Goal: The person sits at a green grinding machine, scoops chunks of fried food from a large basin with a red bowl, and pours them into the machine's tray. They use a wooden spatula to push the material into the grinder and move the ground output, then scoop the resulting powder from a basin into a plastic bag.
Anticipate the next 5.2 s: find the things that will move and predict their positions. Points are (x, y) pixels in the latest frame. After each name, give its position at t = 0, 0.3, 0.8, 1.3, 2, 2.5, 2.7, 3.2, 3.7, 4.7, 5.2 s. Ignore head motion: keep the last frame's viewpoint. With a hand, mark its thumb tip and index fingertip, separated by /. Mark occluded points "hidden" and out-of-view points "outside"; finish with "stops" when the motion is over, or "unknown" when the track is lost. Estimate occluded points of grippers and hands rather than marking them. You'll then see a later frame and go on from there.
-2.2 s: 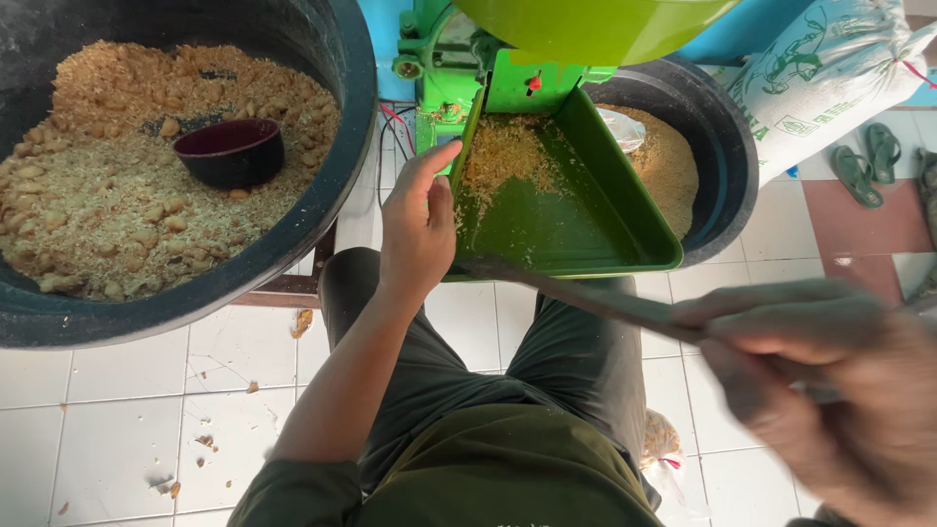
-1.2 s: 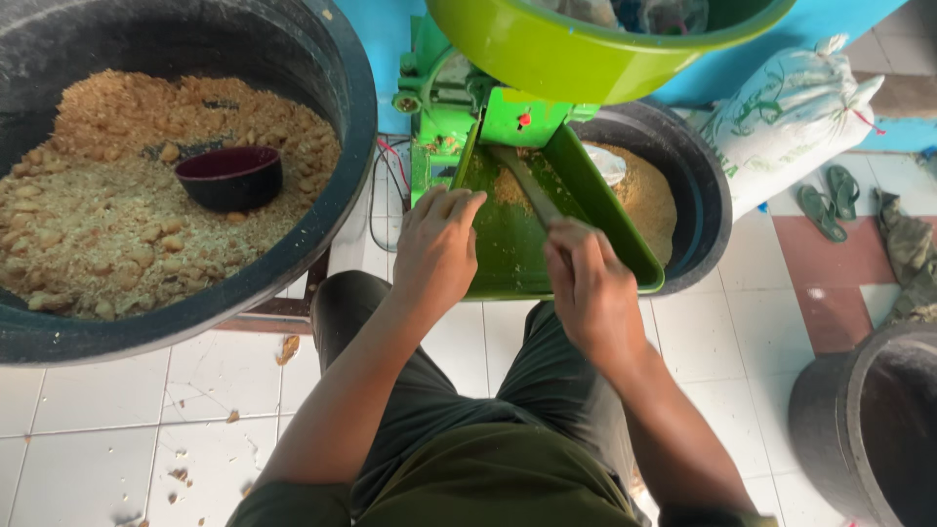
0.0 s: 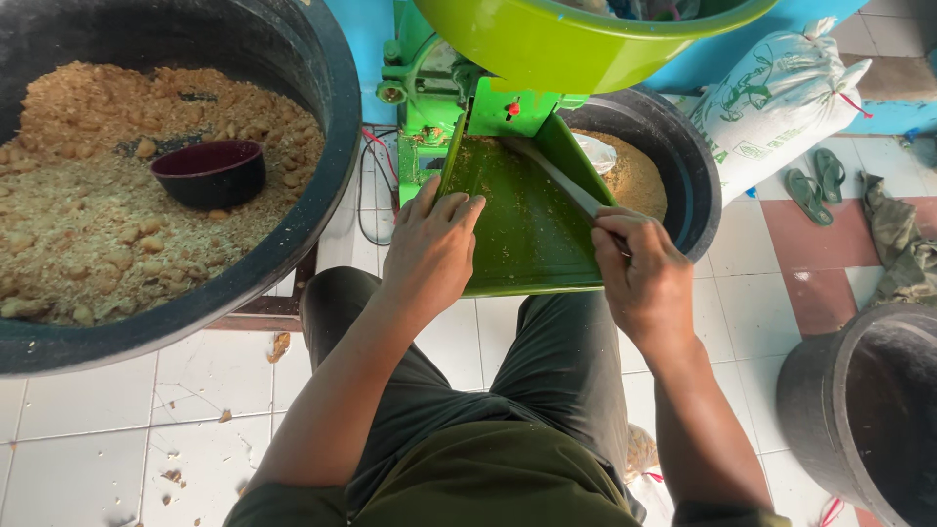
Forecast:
wooden spatula: (574, 192) (549, 219) (588, 208) (564, 195) (578, 223) (571, 198) (562, 227) (625, 255) (555, 191) (568, 201) (555, 189)
right hand: (597, 227)/(607, 217) (585, 264)/(596, 254) (631, 267)/(641, 256) (580, 229)/(584, 221) (621, 288)/(628, 272) (592, 240)/(596, 227) (605, 281)/(609, 271) (684, 313)/(693, 300) (570, 227)/(569, 215) (586, 240)/(586, 227) (572, 233)/(567, 220)

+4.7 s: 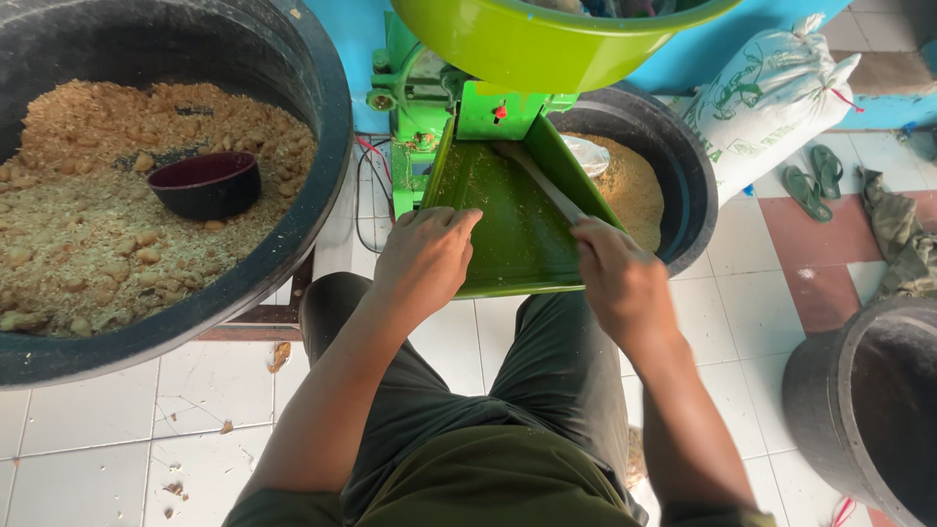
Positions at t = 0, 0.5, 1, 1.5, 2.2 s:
wooden spatula: (559, 201) (546, 190) (536, 196) (546, 192) (571, 214)
right hand: (579, 239)/(578, 226) (565, 233)/(558, 220) (556, 233)/(544, 218) (560, 233)/(550, 215) (646, 256)/(646, 244)

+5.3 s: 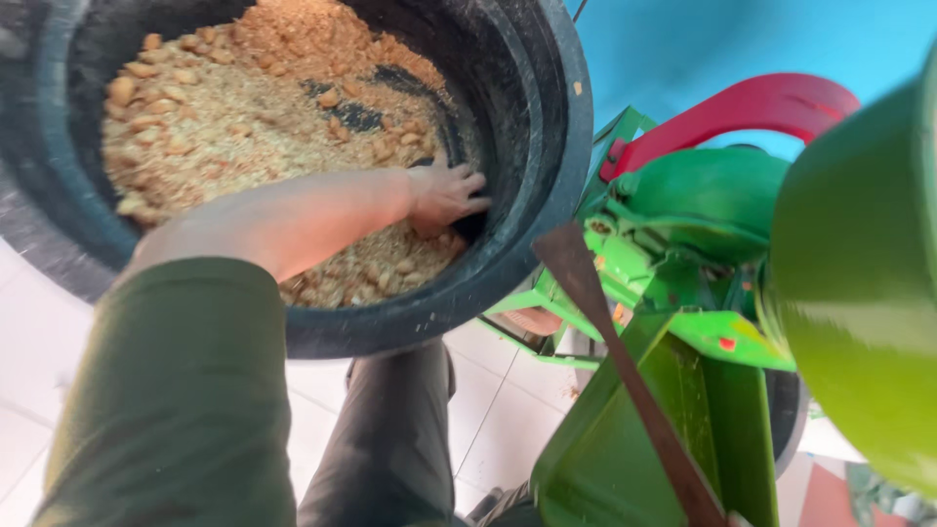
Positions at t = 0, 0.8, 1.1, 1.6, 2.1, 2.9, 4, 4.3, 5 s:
wooden spatula: hidden (629, 379) (642, 376) (684, 428) outside outside outside (754, 525) (731, 498)
red and black bowl: (457, 205) (351, 173) (371, 144) (438, 179) (633, 354) (679, 406) (632, 380) (554, 278) (280, 136)
left hand: (441, 233)/(489, 195) (346, 142)/(367, 137) (340, 113)/(359, 106) (390, 150)/(419, 140) (626, 318)/(633, 260) (627, 433)/(722, 400) (592, 410)/(618, 363) (525, 321)/(475, 241) (254, 131)/(250, 117)

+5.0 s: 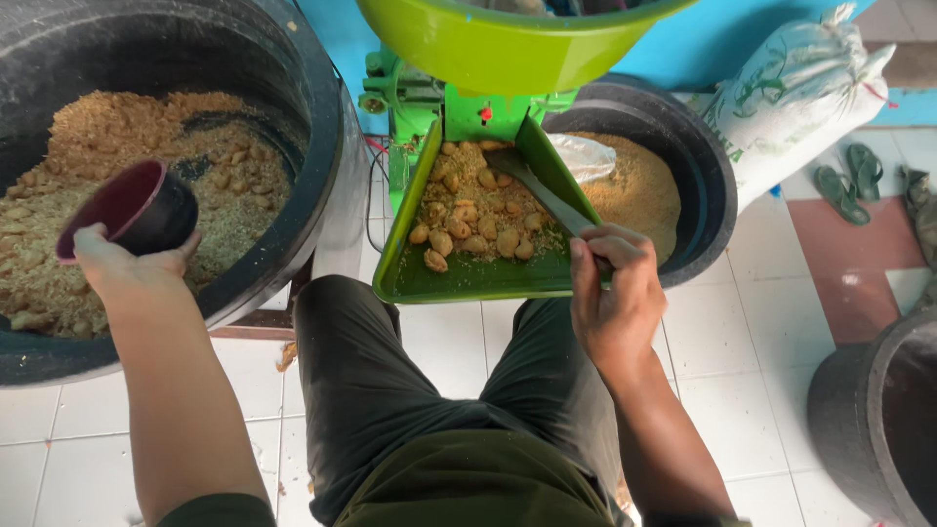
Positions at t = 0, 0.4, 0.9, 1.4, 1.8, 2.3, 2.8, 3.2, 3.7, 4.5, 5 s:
wooden spatula: (559, 209) (562, 220) (560, 213) (538, 216) (513, 213) (619, 230) (561, 214) (570, 209) (529, 218) (530, 195) (515, 196)
red and black bowl: (132, 214) (160, 229) (252, 164) stops
left hand: (95, 215)/(100, 215) (123, 225)/(131, 229) (501, 263)/(477, 226) (510, 255)/(481, 236) (513, 254)/(484, 215) (513, 259)/(485, 251) (510, 257)/(485, 255) (511, 258)/(483, 263) (509, 255)/(484, 265) (499, 226)/(480, 194) (492, 242)/(469, 225)
right hand: (584, 248)/(607, 247) (579, 254)/(598, 254) (613, 242)/(637, 240) (562, 246)/(580, 245) (536, 255)/(548, 251) (681, 261)/(702, 261) (587, 254)/(599, 251) (616, 254)/(628, 245) (564, 261)/(575, 252) (557, 237)/(564, 229) (534, 243)/(544, 232)

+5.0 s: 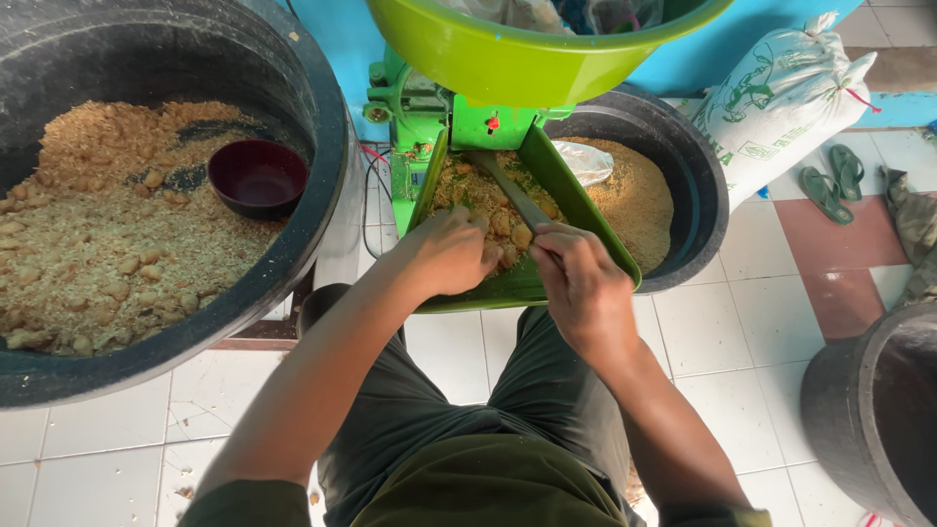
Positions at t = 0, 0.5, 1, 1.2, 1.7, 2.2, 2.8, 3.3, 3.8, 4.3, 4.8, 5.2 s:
wooden spatula: (524, 205) (542, 210) (516, 210) (508, 215) (603, 246) (549, 208) (609, 240) (563, 225) (554, 233) (685, 279) (602, 235) (569, 217)
left hand: (497, 249)/(472, 232) (510, 258)/(475, 250) (500, 254)/(473, 254) (499, 256)/(474, 257) (503, 258)/(476, 256) (504, 258)/(476, 256) (505, 261)/(479, 257) stops
right hand: (543, 252)/(554, 240) (574, 252)/(584, 246) (527, 258)/(537, 248) (525, 272)/(533, 260) (658, 284)/(667, 270) (573, 252)/(573, 240) (673, 291)/(685, 280) (587, 267)/(596, 259) (593, 279)/(605, 271) (771, 335)/(783, 335) (651, 273)/(664, 266) (591, 253)/(600, 247)

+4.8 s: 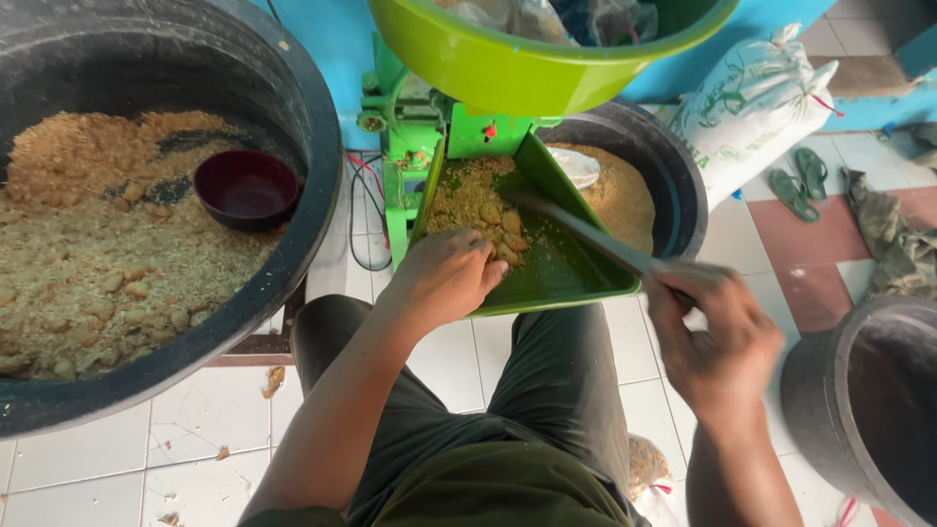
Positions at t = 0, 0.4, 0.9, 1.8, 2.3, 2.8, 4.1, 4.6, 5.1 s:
wooden spatula: (600, 240) (567, 223) (665, 261) (561, 211) (561, 240) (510, 235) (526, 243) (609, 259) (575, 220)
left hand: (503, 266)/(478, 264) (500, 271)/(479, 262) (483, 250)/(468, 248) (482, 246)/(459, 257) (487, 255)/(460, 265) (487, 255)/(463, 263) (523, 302)/(487, 263) (522, 297)/(486, 265) (519, 294)/(484, 257)
right hand: (649, 276)/(662, 269) (589, 258)/(598, 252) (736, 313)/(760, 311) (600, 256)/(608, 248) (597, 294)/(614, 284) (531, 283)/(542, 274) (555, 280)/(567, 269) (656, 288)/(670, 274) (620, 257)/(635, 255)

